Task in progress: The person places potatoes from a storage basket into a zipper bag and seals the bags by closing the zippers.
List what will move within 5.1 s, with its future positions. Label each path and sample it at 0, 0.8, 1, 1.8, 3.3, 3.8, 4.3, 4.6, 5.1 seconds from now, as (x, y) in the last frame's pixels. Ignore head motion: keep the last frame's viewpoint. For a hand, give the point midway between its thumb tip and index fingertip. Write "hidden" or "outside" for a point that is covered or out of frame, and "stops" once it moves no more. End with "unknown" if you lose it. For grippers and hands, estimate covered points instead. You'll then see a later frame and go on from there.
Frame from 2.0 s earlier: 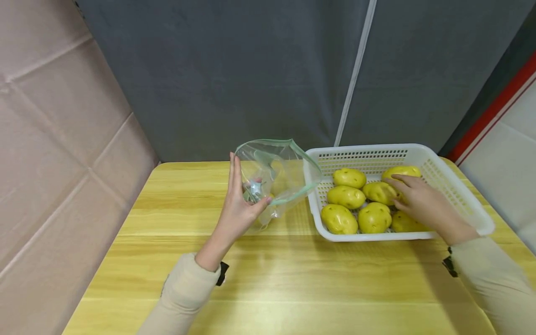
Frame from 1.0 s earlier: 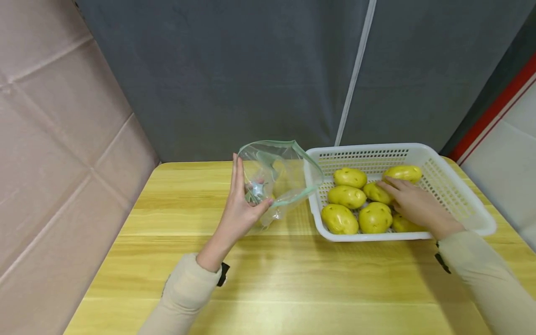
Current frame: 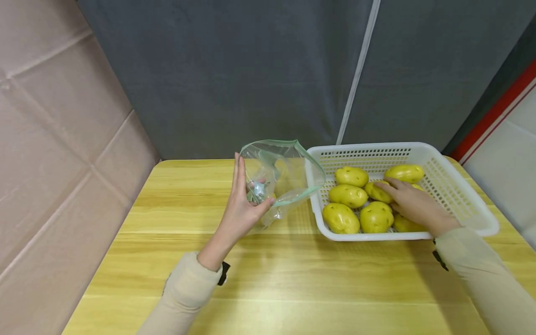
oblong yellow potato: (382, 192) (383, 188) (385, 187) (379, 177) (359, 159) (346, 157) (330, 162) (321, 165) (309, 169)
right hand: (385, 194) (388, 192) (389, 190) (384, 182) (365, 166) (352, 165) (336, 170) (327, 175) (313, 179)

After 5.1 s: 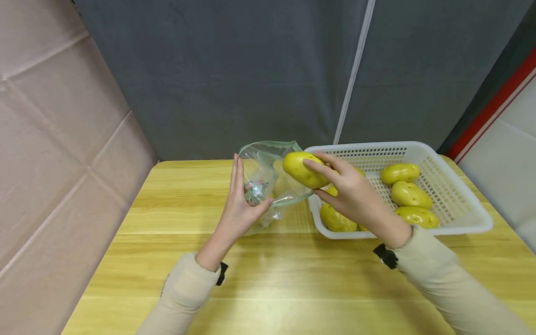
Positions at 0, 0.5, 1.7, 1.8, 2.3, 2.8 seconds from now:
oblong yellow potato: (307, 169) (297, 172) (279, 196) stops
left hand: (254, 179) (252, 179) (240, 171) (239, 168) (233, 166) (231, 162)
right hand: (311, 179) (302, 180) (296, 202) (297, 202) (300, 197) (303, 181)

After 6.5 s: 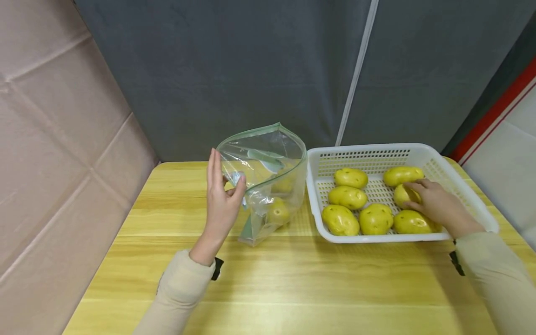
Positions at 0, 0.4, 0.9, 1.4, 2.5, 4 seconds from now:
plump yellow potato: (412, 196) (412, 196) (413, 196) (413, 195) (410, 188) (394, 151)
right hand: (407, 195) (407, 196) (407, 195) (407, 196) (409, 191) (395, 161)

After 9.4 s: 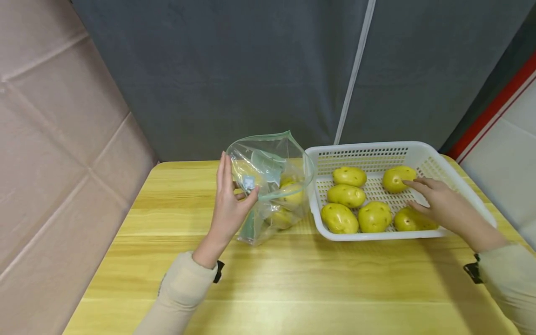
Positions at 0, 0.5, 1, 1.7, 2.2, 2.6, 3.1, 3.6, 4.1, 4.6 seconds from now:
yellow potato with dark eyes: (415, 219) (415, 219) (416, 219) (412, 215) (410, 214) (410, 213) (412, 210) (415, 199) (412, 186) (402, 173)
right hand: (411, 195) (413, 208) (410, 213) (407, 212) (407, 214) (407, 214) (409, 211) (415, 201) (415, 188) (406, 177)

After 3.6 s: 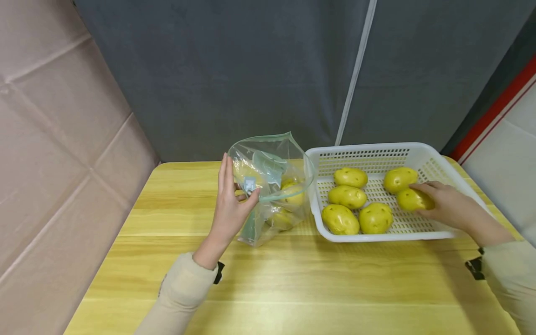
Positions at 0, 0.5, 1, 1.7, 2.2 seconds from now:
yellow potato with dark eyes: (416, 200) (413, 187) (404, 175) (383, 163) (362, 156)
right hand: (416, 202) (417, 189) (407, 178) (385, 168) (364, 161)

